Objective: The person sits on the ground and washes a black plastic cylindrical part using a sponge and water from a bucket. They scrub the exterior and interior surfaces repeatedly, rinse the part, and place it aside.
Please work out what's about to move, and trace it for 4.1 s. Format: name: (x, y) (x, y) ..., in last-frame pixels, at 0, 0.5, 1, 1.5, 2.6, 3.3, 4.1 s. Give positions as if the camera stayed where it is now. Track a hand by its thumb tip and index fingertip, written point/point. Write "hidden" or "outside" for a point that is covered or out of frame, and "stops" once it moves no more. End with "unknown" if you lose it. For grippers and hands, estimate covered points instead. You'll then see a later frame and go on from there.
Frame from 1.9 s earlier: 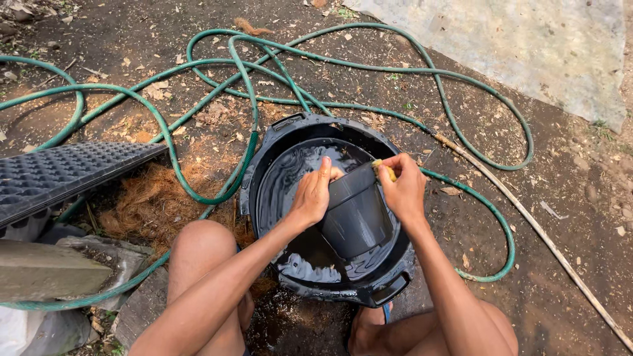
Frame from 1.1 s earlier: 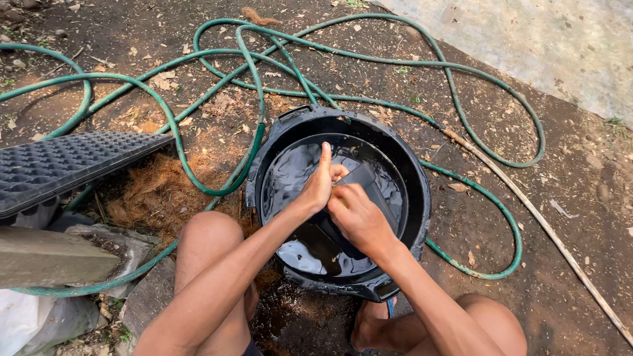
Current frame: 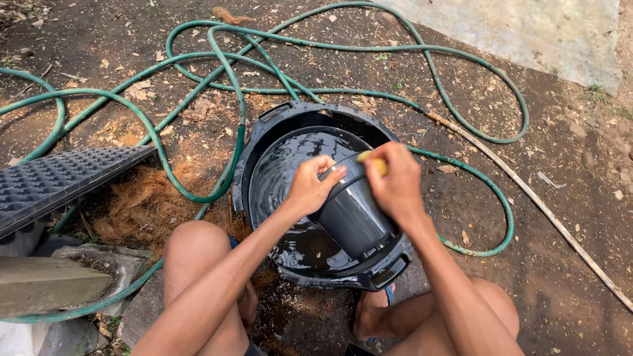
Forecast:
black plastic plant pot: (352, 210) (344, 194) (341, 172) (345, 170) (331, 159) (322, 169) (307, 173)
yellow sponge: (374, 162) (368, 164) (346, 184) (327, 199) (340, 188) (341, 186) (383, 177)
left hand: (343, 171)/(337, 178) (331, 162)/(324, 171) (334, 161)/(324, 168) (325, 154)/(315, 161) (302, 129)/(295, 141) (296, 134)/(292, 147) (287, 191)/(286, 193)
right hand: (368, 162)/(375, 159) (363, 166)/(368, 155) (343, 189)/(347, 177) (340, 206)/(338, 198) (348, 202)/(352, 193) (346, 201)/(349, 192) (385, 179)/(388, 172)

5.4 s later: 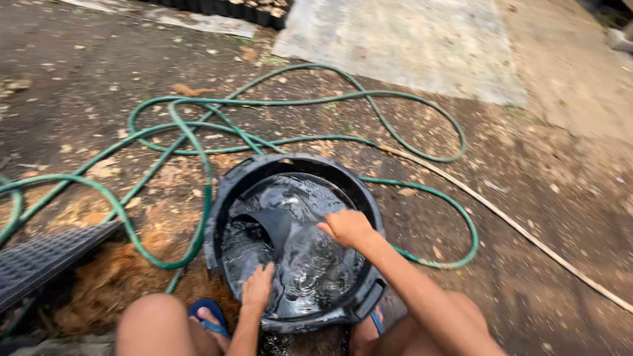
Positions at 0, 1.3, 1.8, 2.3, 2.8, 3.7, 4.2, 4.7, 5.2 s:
black plastic plant pot: (269, 233) (284, 239) (295, 240) (299, 219) (321, 192) (363, 201) (378, 224) (377, 245) (379, 246)
yellow sponge: hidden (318, 224) (333, 213) (347, 201) (362, 190) hidden hidden (423, 241) (427, 241)
left hand: (268, 273)/(271, 262) (240, 236)/(252, 236) (250, 234)/(266, 232) (248, 219)/(257, 211) (260, 242)/(281, 241) (271, 243)/(280, 267) (264, 248)/(302, 247) (266, 248)/(295, 247) (276, 246)/(297, 250)
right hand: (319, 227)/(334, 228) (309, 234)/(319, 223) (319, 208)/(338, 208) (326, 205)/(329, 198) (354, 185)/(354, 176) (387, 188)/(391, 179) (408, 206)/(408, 204) (407, 231)/(404, 219) (407, 234)/(415, 239)

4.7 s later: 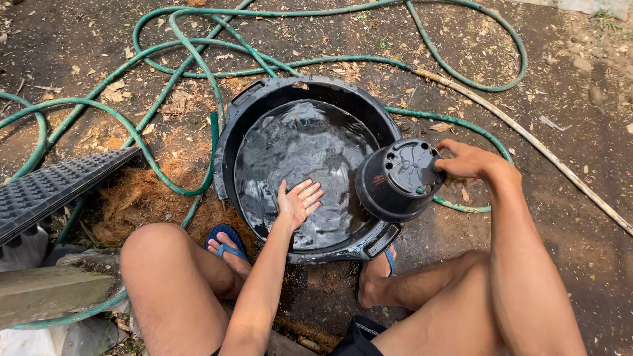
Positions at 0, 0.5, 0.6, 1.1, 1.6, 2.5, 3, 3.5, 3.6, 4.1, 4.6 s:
yellow sponge: (454, 178) (459, 178) (462, 180) (449, 142) (445, 153) (434, 179) stops
left hand: (283, 177)/(313, 177) (293, 175)/(315, 180) (292, 176)/(314, 180) (291, 176)/(313, 180) (265, 187)/(298, 174) (269, 186)/(296, 174) (285, 190)/(309, 180) (311, 195)/(315, 198) (309, 193)/(319, 202) (326, 187)/(310, 179) (310, 186)/(311, 188)
right hand: (436, 166)/(435, 152) (436, 168)/(445, 175) (439, 170)/(448, 178) (445, 152)/(452, 141) (388, 154)/(401, 136) (293, 181)/(290, 179) (294, 187)/(302, 180) (303, 195)/(311, 186) (305, 196)/(311, 187) (301, 201)/(304, 178) (293, 216)/(296, 184)

